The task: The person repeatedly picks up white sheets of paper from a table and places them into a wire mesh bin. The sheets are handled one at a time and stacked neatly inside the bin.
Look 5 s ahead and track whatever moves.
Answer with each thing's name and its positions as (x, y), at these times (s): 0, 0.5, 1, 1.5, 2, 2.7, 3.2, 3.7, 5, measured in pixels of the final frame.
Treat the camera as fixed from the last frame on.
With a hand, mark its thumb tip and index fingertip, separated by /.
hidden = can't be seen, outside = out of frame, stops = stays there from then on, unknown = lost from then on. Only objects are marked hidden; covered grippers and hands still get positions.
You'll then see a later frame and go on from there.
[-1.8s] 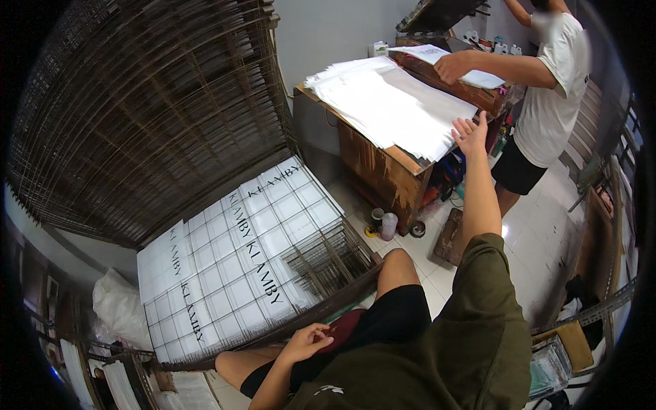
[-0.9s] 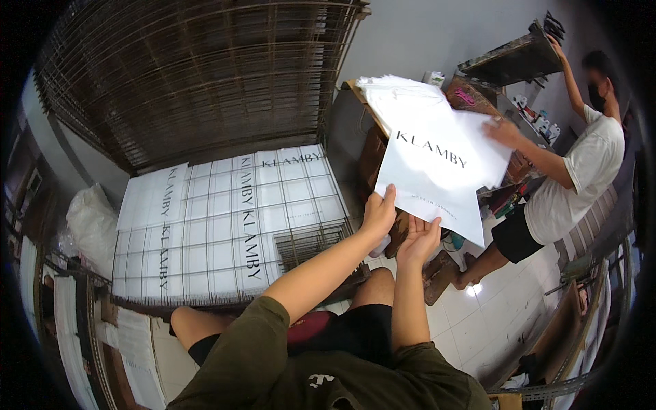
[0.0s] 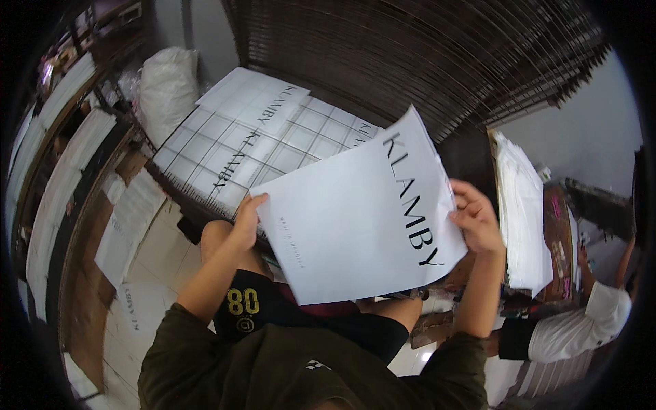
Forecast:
white KLAMBY printed sheet: (354, 215) (309, 142) (318, 124) (330, 129) stops
white KLAMBY printed sheet: hidden hidden hidden hidden hidden hidden hidden (586, 264) (538, 236)
left hand: (260, 196)/(264, 199) (352, 323)/(344, 312) (353, 314)/(349, 303) (354, 313)/(347, 302) (348, 312)/(352, 302) (325, 321)/(323, 311) (328, 315)/(323, 308) (326, 310)/(322, 305) (367, 308)/(366, 298)
right hand: (447, 216)/(442, 185) (396, 98)/(378, 77) (378, 163)/(380, 150) (380, 159)/(383, 148) (382, 174)/(389, 163) (475, 272)/(501, 269) (472, 270)/(502, 269) (471, 271)/(500, 269) (528, 271)/(526, 266)

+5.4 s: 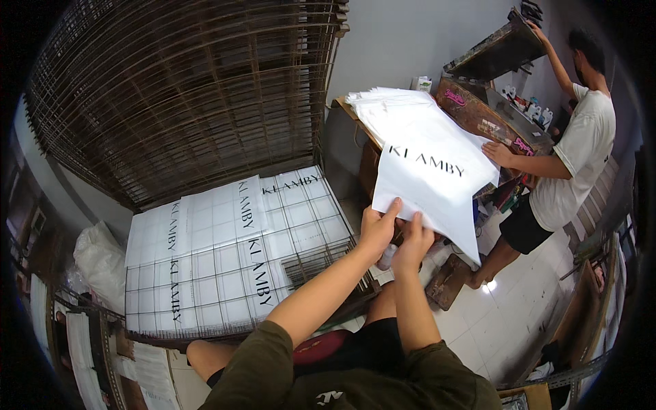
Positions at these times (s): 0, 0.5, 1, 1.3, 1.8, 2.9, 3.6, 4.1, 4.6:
white KLAMBY printed sheet: (428, 179) (276, 281) (166, 309) (116, 311) (100, 281) (155, 298) (160, 301) (161, 299) (157, 294)
left hand: (397, 202)/(397, 202) (209, 227)/(228, 223) (272, 342)/(267, 344) (333, 356)/(327, 353) (334, 346)/(325, 345) (354, 347)/(361, 330) (352, 349)/(358, 328) (353, 351)/(362, 331) (345, 347)/(355, 332)
right hand: (415, 216)/(414, 209) (365, 243)/(348, 236) (238, 224)/(210, 221) (109, 245)/(101, 261) (112, 232)/(103, 218) (199, 288)/(198, 270) (202, 286)/(198, 268) (201, 287)/(198, 267) (195, 288)/(193, 271)

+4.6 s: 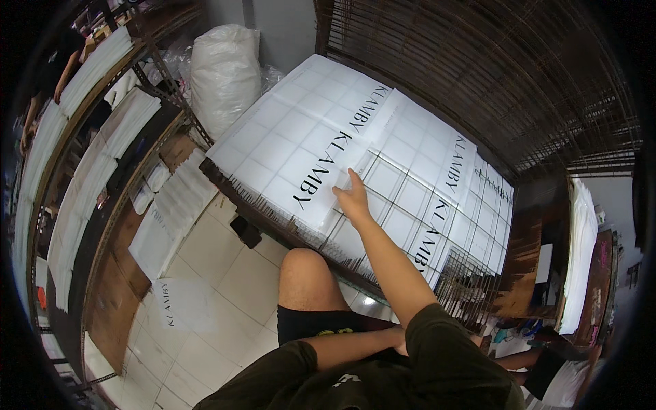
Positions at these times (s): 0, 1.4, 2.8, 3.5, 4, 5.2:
white KLAMBY printed sheet: hidden (588, 297) (454, 304) (397, 215) (392, 226) (402, 222)
left hand: (420, 354)/(432, 346) (391, 342)/(381, 334) (436, 200)/(437, 201) (437, 279)/(440, 259) (408, 350)/(407, 335) (397, 338)/(396, 321)
right hand: (338, 188)/(351, 169) (579, 337)/(574, 325) (481, 307)/(478, 295) (439, 256)/(443, 246) (441, 254)/(444, 243) (435, 259)/(443, 249)

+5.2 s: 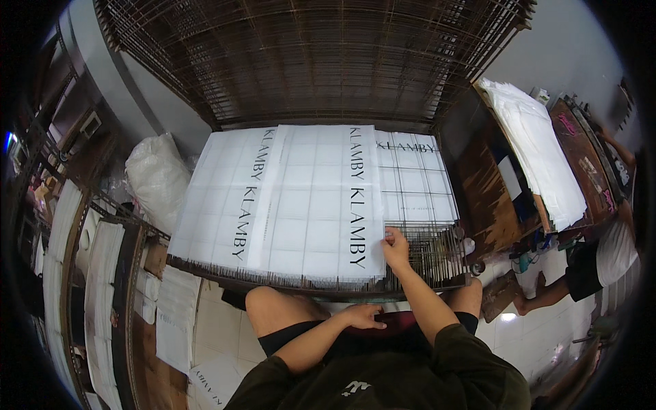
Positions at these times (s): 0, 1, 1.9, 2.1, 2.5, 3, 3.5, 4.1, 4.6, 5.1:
white KLAMBY printed sheet: hidden hidden hidden hidden (597, 189) (596, 215) (586, 219) (451, 111) (422, 173) (420, 175)
left hand: (385, 327)/(381, 312) (379, 322)/(364, 322) (377, 326)/(365, 323) (383, 327)/(374, 323) (425, 317)/(420, 312) (524, 219)/(519, 216) (505, 170)/(504, 173) (396, 88)/(401, 92) (377, 203)/(373, 199) (380, 205)/(373, 195)
right hand: (384, 242)/(388, 231) (527, 238)/(547, 222) (570, 232)/(570, 225) (595, 226)/(581, 221) (577, 214)/(573, 213) (549, 251)/(543, 246) (587, 248)/(586, 231) (509, 112)/(501, 108) (455, 209)/(455, 211) (454, 210)/(455, 209)

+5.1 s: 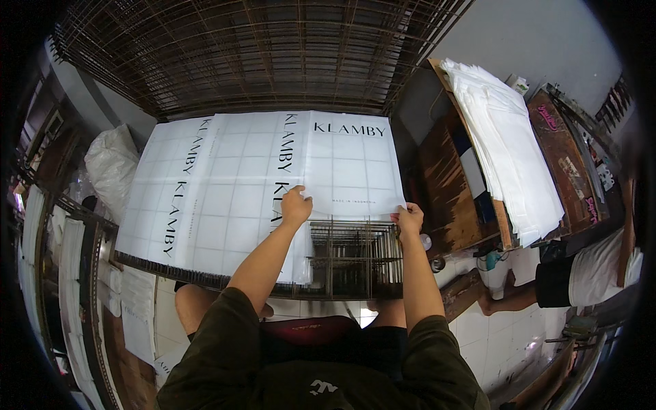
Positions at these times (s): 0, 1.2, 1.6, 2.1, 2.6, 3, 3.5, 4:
wire mesh rack tray: hidden (270, 33) (245, 101) (259, 188) stops
white KLAMBY printed sheet: hidden hidden hidden hidden (609, 183) (609, 183) (553, 188) (582, 268)
left hand: (309, 200)/(303, 189) (332, 330)/(325, 321) (336, 328)/(328, 320) (332, 328)/(325, 319) (327, 325)/(319, 320) (321, 326)/(315, 320) (324, 332)/(320, 324) (460, 259)/(455, 255)
right hand: (399, 206)/(401, 205) outside (390, 124)/(423, 135) (352, 297)/(362, 291) (496, 243)/(512, 237) (568, 237)/(552, 224) (551, 212)/(544, 210) (507, 259)/(495, 242)

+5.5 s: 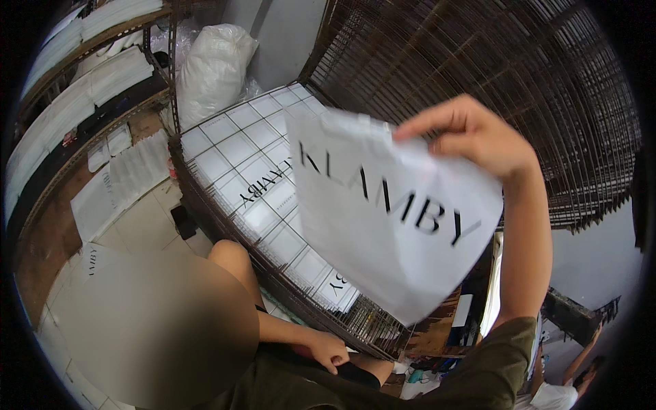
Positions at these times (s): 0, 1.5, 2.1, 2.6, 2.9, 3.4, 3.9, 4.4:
white KLAMBY printed sheet: (390, 210) (302, 118) (304, 120) stops
white KLAMBY printed sheet: hidden hidden hidden hidden hidden (550, 351) (550, 351) (509, 338)
left hand: (330, 374)/(331, 364) (320, 356)/(328, 350) (320, 352)/(331, 353) (319, 359)/(330, 351) (310, 362)/(321, 354) (296, 355)/(298, 342) (317, 359)/(321, 347) (330, 368)/(334, 358)
right hand: (445, 160)/(409, 140) (342, 158)/(350, 151) (342, 159)/(350, 154) (346, 175)/(356, 162) (419, 273)/(428, 262) (452, 353)/(467, 352) (499, 371)/(496, 363) (505, 373)/(499, 366)

